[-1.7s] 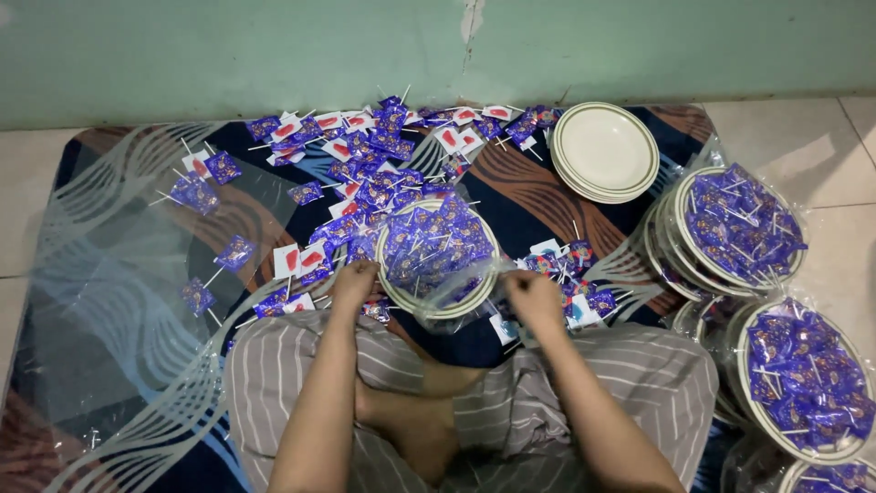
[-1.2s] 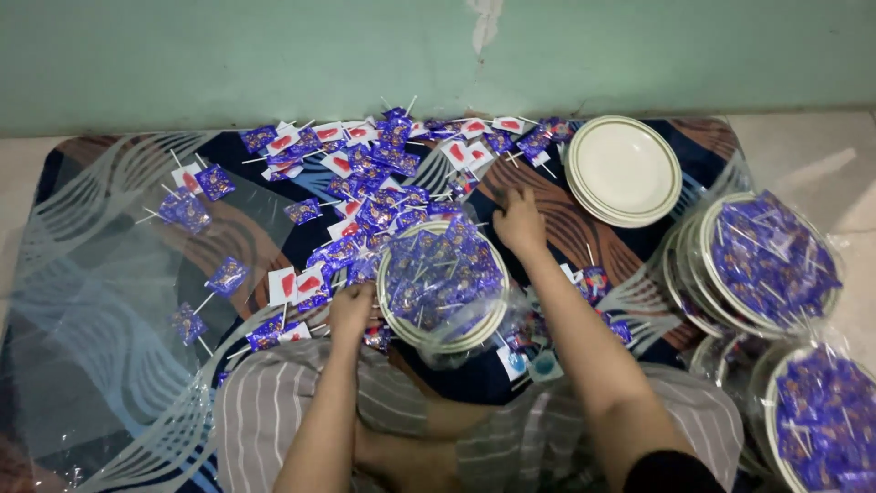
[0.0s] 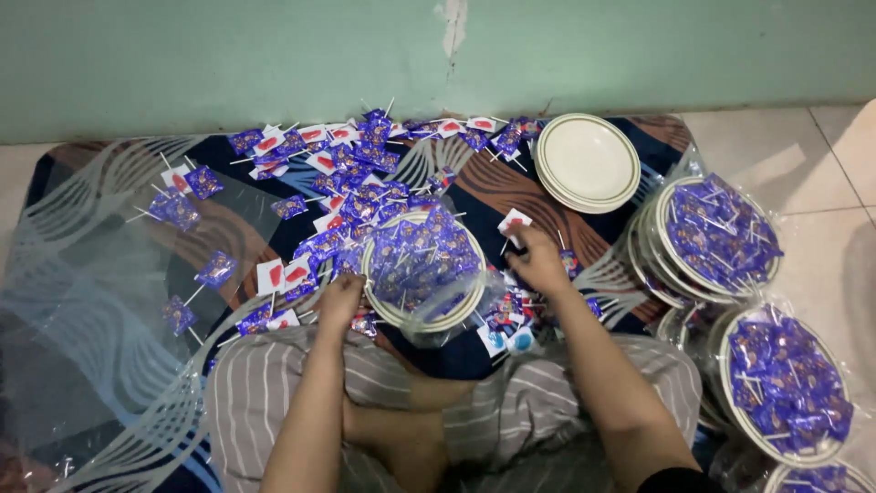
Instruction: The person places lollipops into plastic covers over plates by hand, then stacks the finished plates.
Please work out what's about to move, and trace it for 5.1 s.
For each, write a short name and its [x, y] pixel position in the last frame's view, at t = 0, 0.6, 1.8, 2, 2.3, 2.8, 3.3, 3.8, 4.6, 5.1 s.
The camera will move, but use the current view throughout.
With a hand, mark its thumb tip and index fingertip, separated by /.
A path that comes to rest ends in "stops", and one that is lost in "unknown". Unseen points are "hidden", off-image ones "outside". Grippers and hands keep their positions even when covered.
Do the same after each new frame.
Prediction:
purple wrapped lollipop: [509, 249] [471, 303] hidden hidden hidden hidden hidden hidden hidden hidden
red lollipop in white and purple wrapper: [515, 223] [515, 223] [515, 223] [515, 223] [515, 223] [510, 226] [507, 254] [501, 248] hidden hidden
right hand: [505, 256]/[506, 231] [474, 306]/[472, 288] [439, 313]/[443, 308] [428, 315]/[435, 310] [518, 260]/[508, 260] [504, 251]/[503, 234] [495, 262]/[498, 247] [509, 258]/[516, 254] [436, 325]/[436, 308] [442, 317]/[435, 311]

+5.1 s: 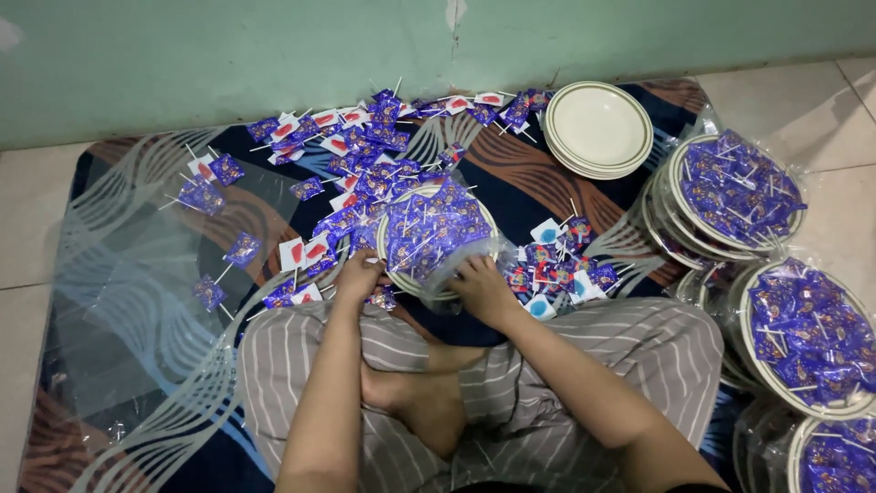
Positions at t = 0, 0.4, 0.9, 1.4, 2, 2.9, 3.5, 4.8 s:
purple wrapped lollipop: hidden hidden hidden hidden [461, 164] [448, 156] [525, 217] hidden
right hand: [457, 287]/[449, 282] [493, 263]/[483, 262] [441, 157]/[432, 150] [408, 173]/[407, 161] [477, 158]/[478, 154] [446, 164]/[444, 153] [530, 231]/[521, 202] [480, 261]/[472, 236]

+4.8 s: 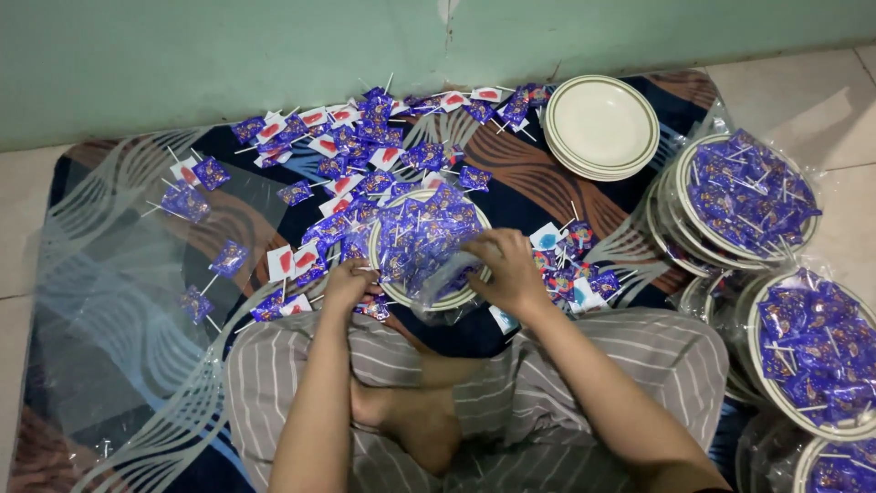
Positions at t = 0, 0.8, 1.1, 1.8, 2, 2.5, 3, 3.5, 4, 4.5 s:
plate of purple lollipops in a clear plastic cover: [430, 249] [430, 251] [429, 252] [430, 249] [429, 247] [434, 239] [428, 247] [433, 243] [457, 229] [458, 232]
purple wrapped lollipop: [474, 178] [464, 177] [491, 192] [485, 286] hidden hidden hidden hidden hidden hidden
left hand: [377, 276]/[369, 266] [377, 271]/[370, 270] [377, 271]/[369, 267] [358, 270]/[336, 255] [381, 291]/[374, 285] [376, 281]/[377, 273] [399, 315]/[394, 307] [388, 277]/[384, 275] [412, 284]/[404, 253] [410, 285]/[400, 286]
right hand: [472, 274]/[463, 248] [478, 188]/[468, 174] [506, 200]/[503, 186] [493, 295]/[481, 279] [466, 281]/[457, 265] [498, 274]/[493, 268] [482, 296]/[480, 273] [501, 277]/[505, 270] [470, 289]/[475, 276] [523, 270]/[527, 263]

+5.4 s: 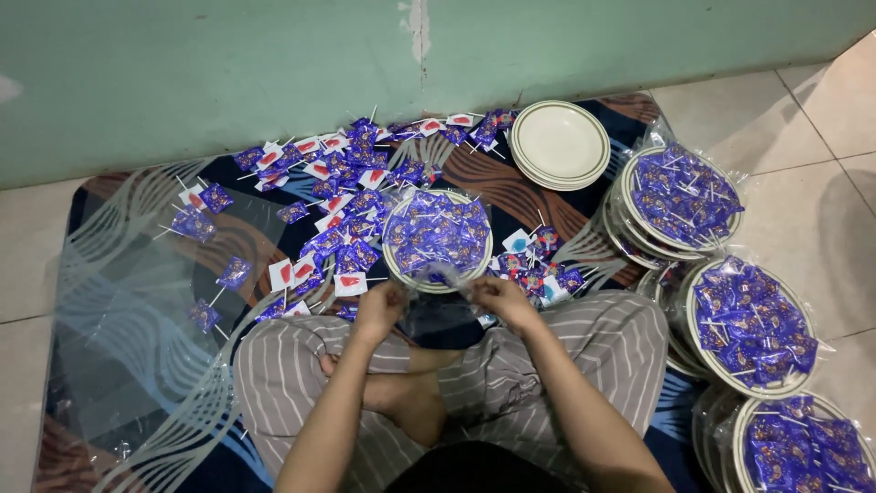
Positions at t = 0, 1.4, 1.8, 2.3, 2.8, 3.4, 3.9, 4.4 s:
plate of purple lollipops in a clear plastic cover: [437, 240] [405, 201] [395, 186] [373, 186] [367, 188] [353, 192] [352, 201] [373, 219]
left hand: [401, 305]/[402, 297] [384, 237]/[377, 228] [375, 221]/[368, 216] [354, 232]/[347, 218] [351, 235]/[344, 225] [342, 240]/[333, 227] [327, 242]/[320, 234] [339, 252]/[332, 243]
right hand: [472, 297]/[468, 286] [539, 262]/[544, 269] [409, 300]/[403, 298] [456, 325]/[462, 330] [427, 313]/[422, 319] [410, 320]/[416, 319] [504, 251]/[509, 247] [479, 320]/[475, 318]

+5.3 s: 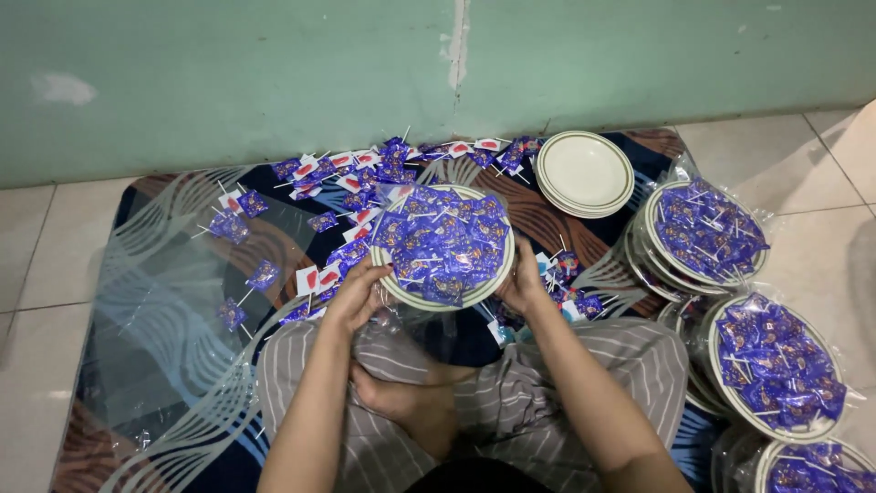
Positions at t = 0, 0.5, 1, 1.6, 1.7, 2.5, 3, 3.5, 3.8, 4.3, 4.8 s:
plate of purple lollipops in a clear plastic cover: [443, 248] [476, 223] [474, 240] [626, 309] [677, 344] outside outside outside outside hidden hidden
left hand: [390, 268]/[391, 260] [410, 295]/[406, 285] [400, 243]/[426, 236] [548, 269]/[563, 258] [600, 288]/[615, 271] outside outside outside [731, 399]/[746, 357] [540, 218]/[531, 201] [561, 199]/[534, 190]
right hand: [507, 233]/[484, 245] [540, 220]/[526, 228] [546, 238]/[531, 244] [732, 360]/[690, 325] [786, 420]/[747, 375] outside outside outside outside [605, 222]/[608, 224] [600, 205]/[628, 207]

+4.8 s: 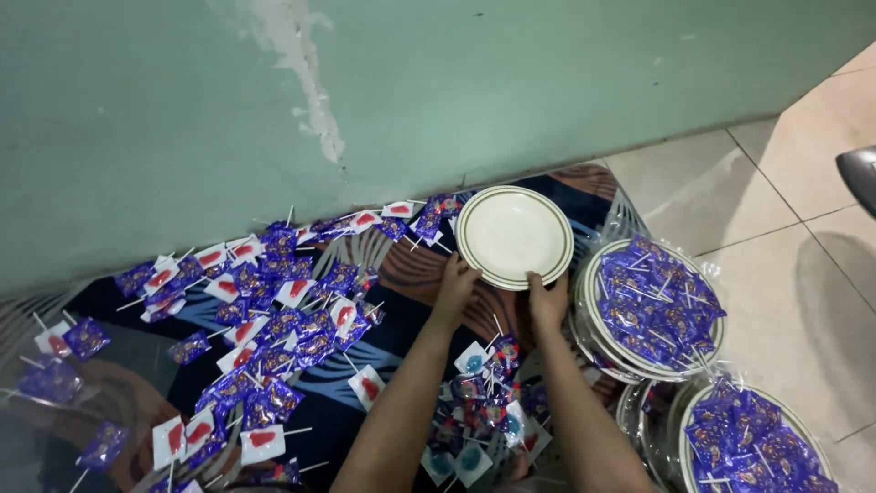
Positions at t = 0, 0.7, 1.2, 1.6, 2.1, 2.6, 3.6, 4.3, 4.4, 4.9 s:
empty cream plate with green rim: [515, 237] [379, 372] [354, 373] [366, 371] [369, 380] [369, 380] [369, 380] [428, 445] [420, 462] [386, 454]
clear plastic bag: [62, 445] [62, 445] [62, 445] [62, 445] [62, 445] outside [172, 403] [268, 416] [265, 436] [240, 457]
left hand: [485, 267]/[456, 252] [312, 378]/[349, 377] [247, 416]/[286, 404] [228, 413]/[240, 405] outside outside [230, 398]/[227, 394] [266, 393]/[272, 396] [276, 399]/[284, 395] [329, 439]/[320, 400]
right hand: [529, 269]/[562, 263] [424, 400]/[433, 371] [394, 385]/[409, 353] [416, 383]/[429, 345] [187, 440]/[192, 430] [134, 472]/[156, 469] [345, 313]/[328, 319] [468, 406]/[466, 365] [460, 423]/[455, 379] [424, 435]/[432, 377]

